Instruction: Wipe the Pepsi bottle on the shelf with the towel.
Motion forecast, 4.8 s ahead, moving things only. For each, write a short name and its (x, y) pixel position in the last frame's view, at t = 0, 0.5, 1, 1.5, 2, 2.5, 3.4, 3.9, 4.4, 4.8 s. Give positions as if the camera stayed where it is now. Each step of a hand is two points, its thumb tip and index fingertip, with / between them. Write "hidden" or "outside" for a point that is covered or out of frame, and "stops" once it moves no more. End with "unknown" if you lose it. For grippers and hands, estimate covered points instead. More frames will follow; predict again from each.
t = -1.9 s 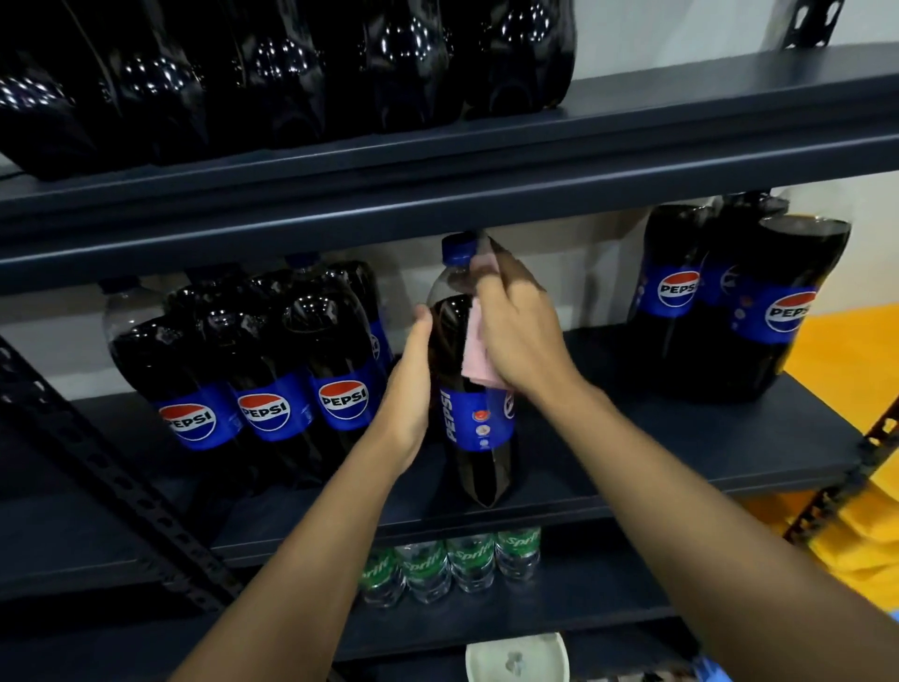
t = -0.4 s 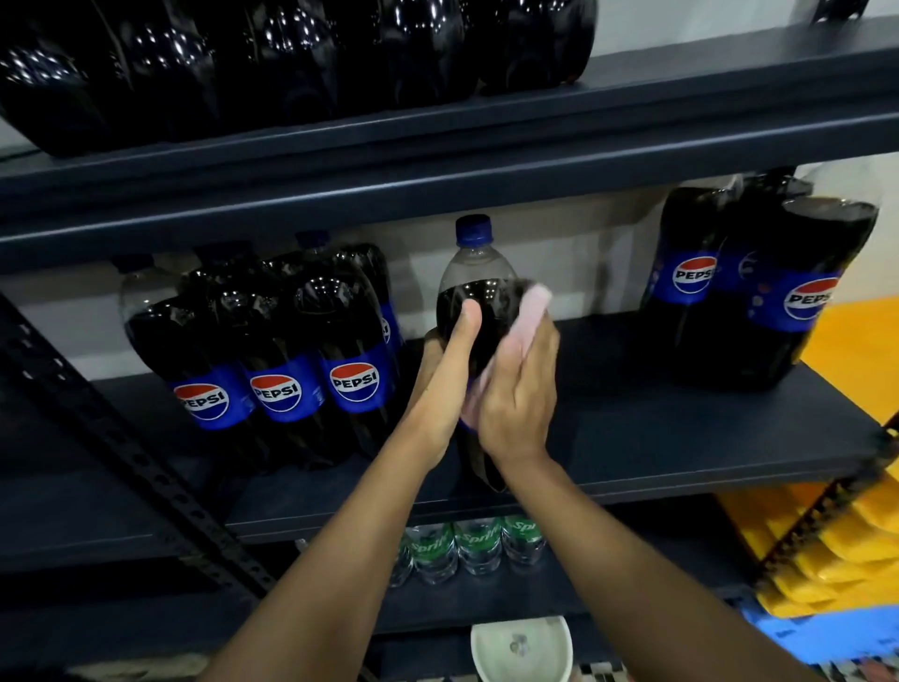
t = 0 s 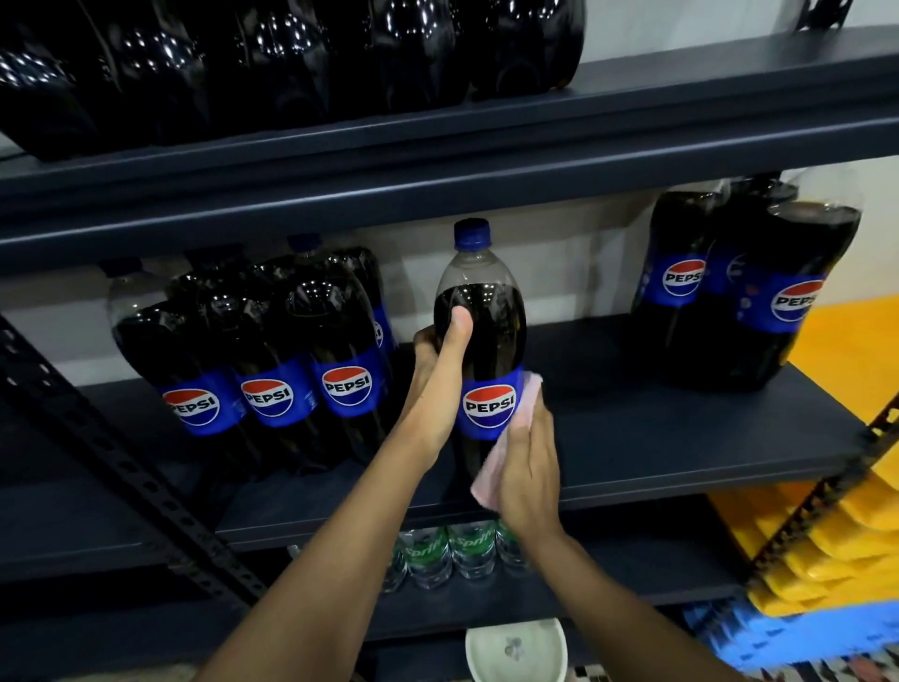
pink towel: (506, 443) (507, 334) (562, 424) (694, 310) (672, 373) (629, 434) (612, 459) stops
large Pepsi bottle: (485, 366) (483, 358) (515, 339) (579, 324) (567, 343) (502, 347) (477, 360) (459, 348) (431, 327) (426, 323)
right hand: (524, 407)/(524, 371) (527, 275)/(498, 269) (587, 368)/(559, 358) (714, 281)/(690, 319) (695, 355)/(664, 352) (644, 397)/(614, 394) (505, 415)/(523, 360) (464, 393)/(483, 350) (435, 357)/(449, 324) (434, 354)/(446, 322)

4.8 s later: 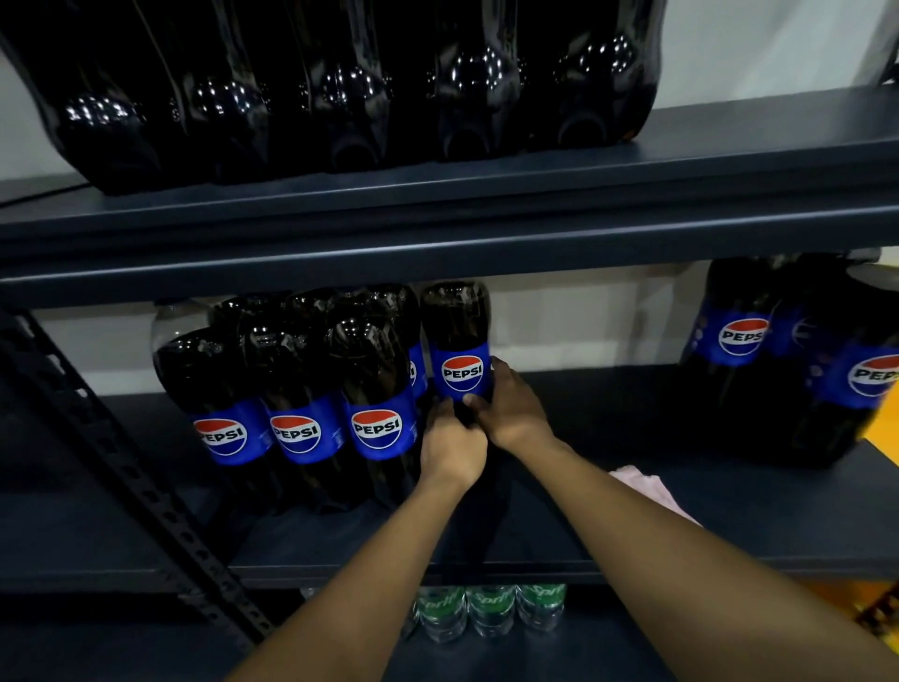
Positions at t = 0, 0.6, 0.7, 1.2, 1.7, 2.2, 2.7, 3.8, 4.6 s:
pink towel: (652, 496) (652, 496) (652, 496) (652, 496) (652, 496) (652, 496) (652, 496) (637, 533) (699, 560)
large Pepsi bottle: (733, 335) (733, 335) (733, 335) (748, 328) (713, 328) (584, 370) (530, 405) (551, 426) (548, 421)
left hand: (472, 414)/(462, 405) (496, 428)/(492, 409) (534, 412)/(526, 401) (741, 337)/(692, 324) (725, 331)/(685, 323) (610, 375)/(568, 358) (537, 431)/(494, 399) (553, 457)/(522, 418) (655, 569)/(627, 548)
right hand: (466, 398)/(481, 364) (511, 405)/(526, 386) (563, 402)/(571, 389) (744, 362)/(749, 358) (715, 344)/(719, 346) (600, 392)/(600, 391) (544, 439)/(555, 428) (605, 478)/(593, 458) (677, 494)/(642, 488)

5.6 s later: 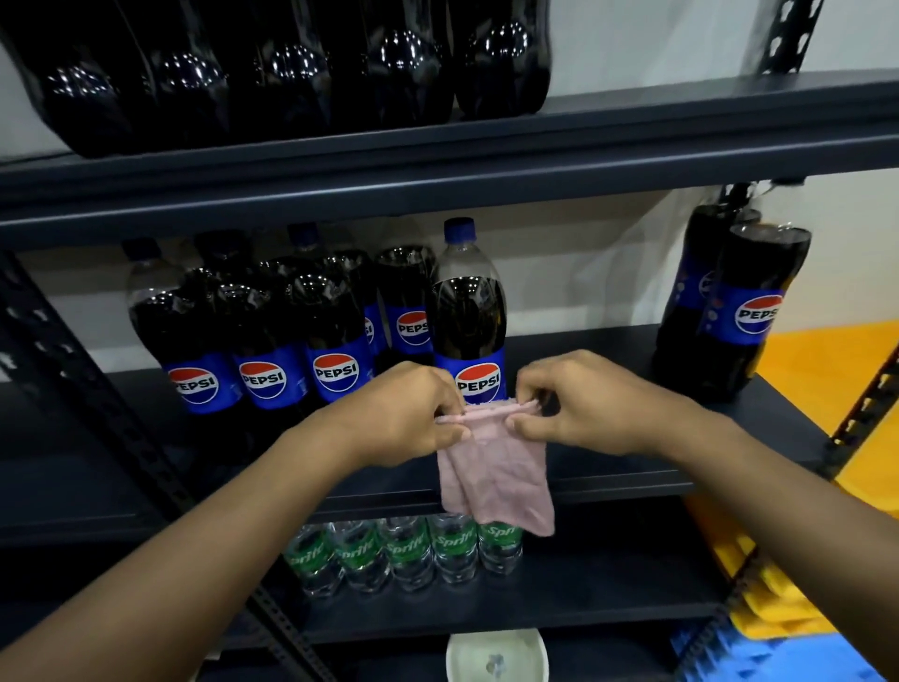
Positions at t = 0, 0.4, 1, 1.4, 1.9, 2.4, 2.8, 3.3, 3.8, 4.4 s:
pink towel: (494, 467) (515, 440) (567, 385) (548, 376) (478, 340) (433, 241) (485, 311) (491, 369) (493, 287) (505, 334)
left hand: (469, 430)/(455, 429) (482, 397)/(478, 410) (555, 333)/(552, 354) (483, 296)/(488, 307) (419, 292)/(466, 300) (421, 291)/(465, 292) (428, 284)/(467, 288) (428, 284)/(467, 295) (454, 272)/(497, 292) (445, 272)/(496, 286)
right hand: (506, 424)/(533, 419) (527, 404)/(546, 396) (571, 342)/(524, 337) (550, 363)/(514, 342) (460, 373)/(485, 310) (426, 237)/(439, 277) (474, 329)/(500, 286) (502, 363)/(521, 321) (503, 283)/(508, 246) (524, 316)/(533, 276)

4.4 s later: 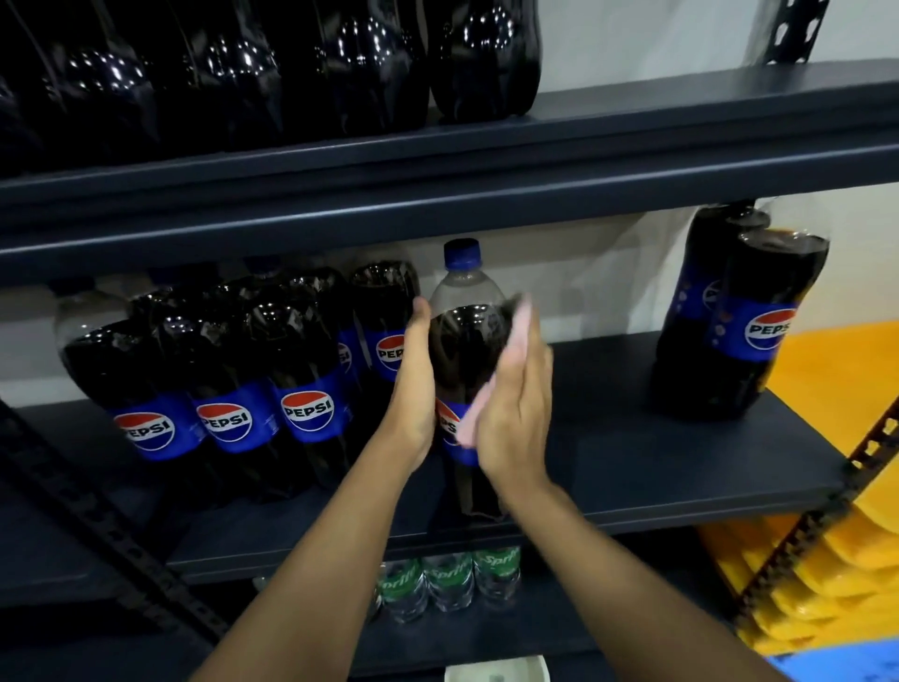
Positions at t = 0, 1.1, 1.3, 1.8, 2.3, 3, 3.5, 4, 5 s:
pink towel: (496, 377) (481, 354) (475, 324) (498, 447) (459, 324) (486, 440) (467, 328) (487, 468) (500, 460)
left hand: (424, 300)/(484, 312) (433, 295)/(484, 310) (429, 294)/(496, 312) (460, 302)/(473, 320) (413, 302)/(470, 311) (444, 304)/(473, 320) (445, 304)/(485, 316) (453, 303)/(468, 311) (426, 303)/(459, 316)
right hand: (517, 350)/(526, 304) (503, 319)/(501, 276) (487, 259)/(463, 282) (519, 417)/(522, 376) (472, 268)/(454, 291) (497, 411)/(516, 362) (475, 280)/(455, 279) (493, 442)/(515, 395) (521, 426)/(518, 390)

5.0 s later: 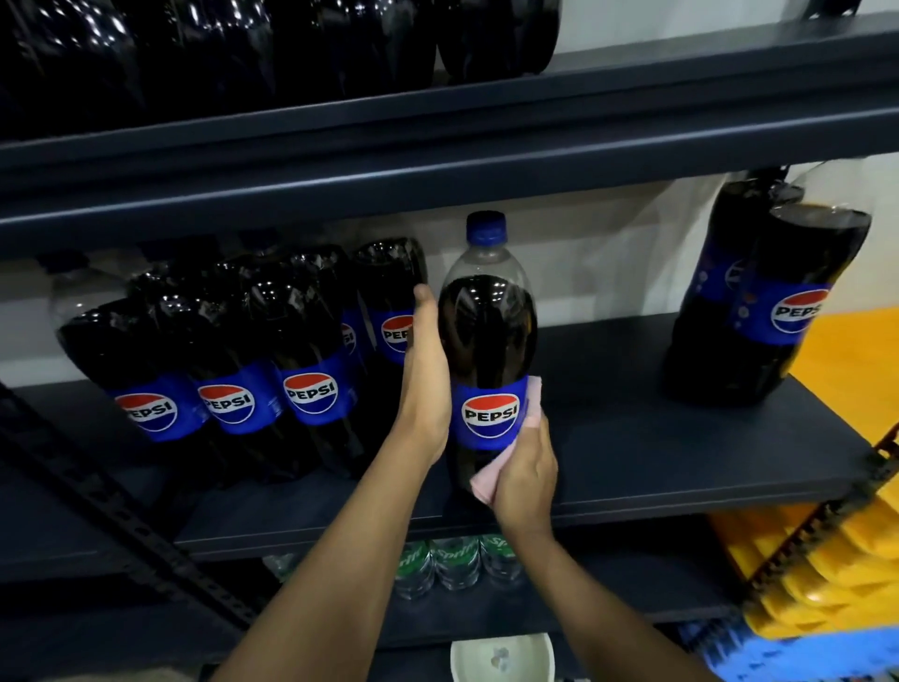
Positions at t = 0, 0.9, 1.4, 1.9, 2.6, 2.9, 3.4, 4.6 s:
pink towel: (508, 447) (782, 400) (831, 430) (656, 468) (607, 445) (617, 460) stops
large Pepsi bottle: (489, 366) (606, 332) (635, 354) (551, 354) (458, 361) (457, 363) (420, 363) (388, 358)
left hand: (432, 282)/(467, 296) (601, 280)/(642, 326) (645, 300)/(657, 347) (594, 333)/(519, 329) (505, 379)/(431, 360) (500, 406)/(421, 350) (423, 452)/(403, 439) (435, 446)/(426, 457)
right hand: (531, 411)/(528, 374) (722, 381)/(703, 328) (809, 382)/(764, 360) (669, 423)/(626, 417) (566, 462)/(568, 434) (501, 440)/(518, 385) (440, 444)/(462, 397) (430, 423)/(450, 388)

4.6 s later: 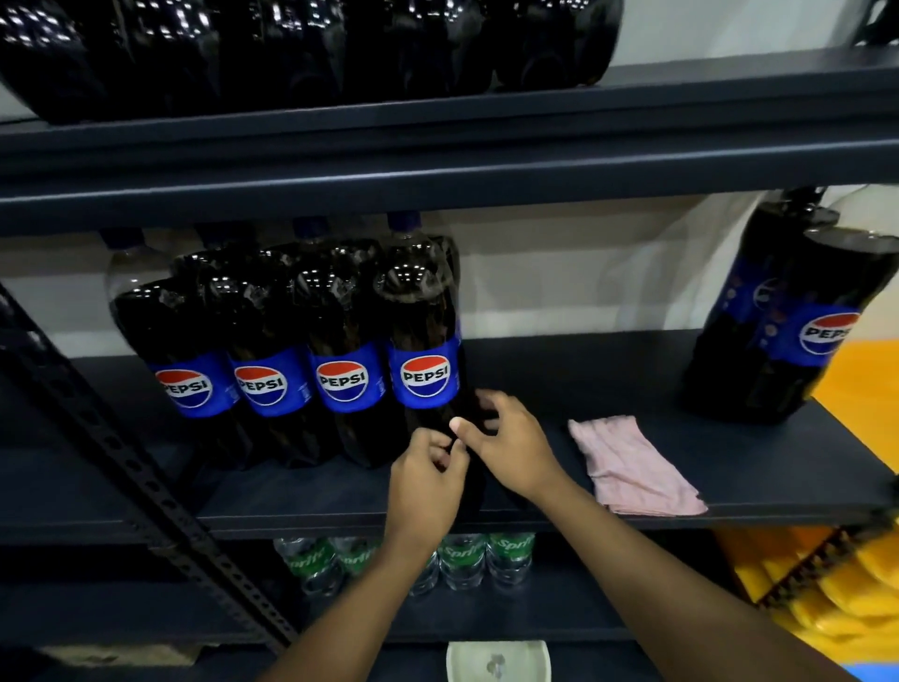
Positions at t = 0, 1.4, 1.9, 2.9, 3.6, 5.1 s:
pink towel: (632, 467) (632, 467) (632, 467) (633, 465) (576, 449) (601, 381)
large Pepsi bottle: (815, 323) (669, 310) (540, 327) (536, 374) (543, 368) (560, 365)
left hand: (458, 441)/(449, 452) (675, 311)/(641, 291) (562, 335)/(522, 317) (561, 404)/(499, 361) (575, 410)/(534, 365) (512, 303)/(570, 311)
right hand: (455, 418)/(475, 387) (679, 331)/(705, 326) (562, 353)/(569, 348) (569, 447)/(602, 425) (593, 409)/(593, 364) (579, 392)/(623, 347)

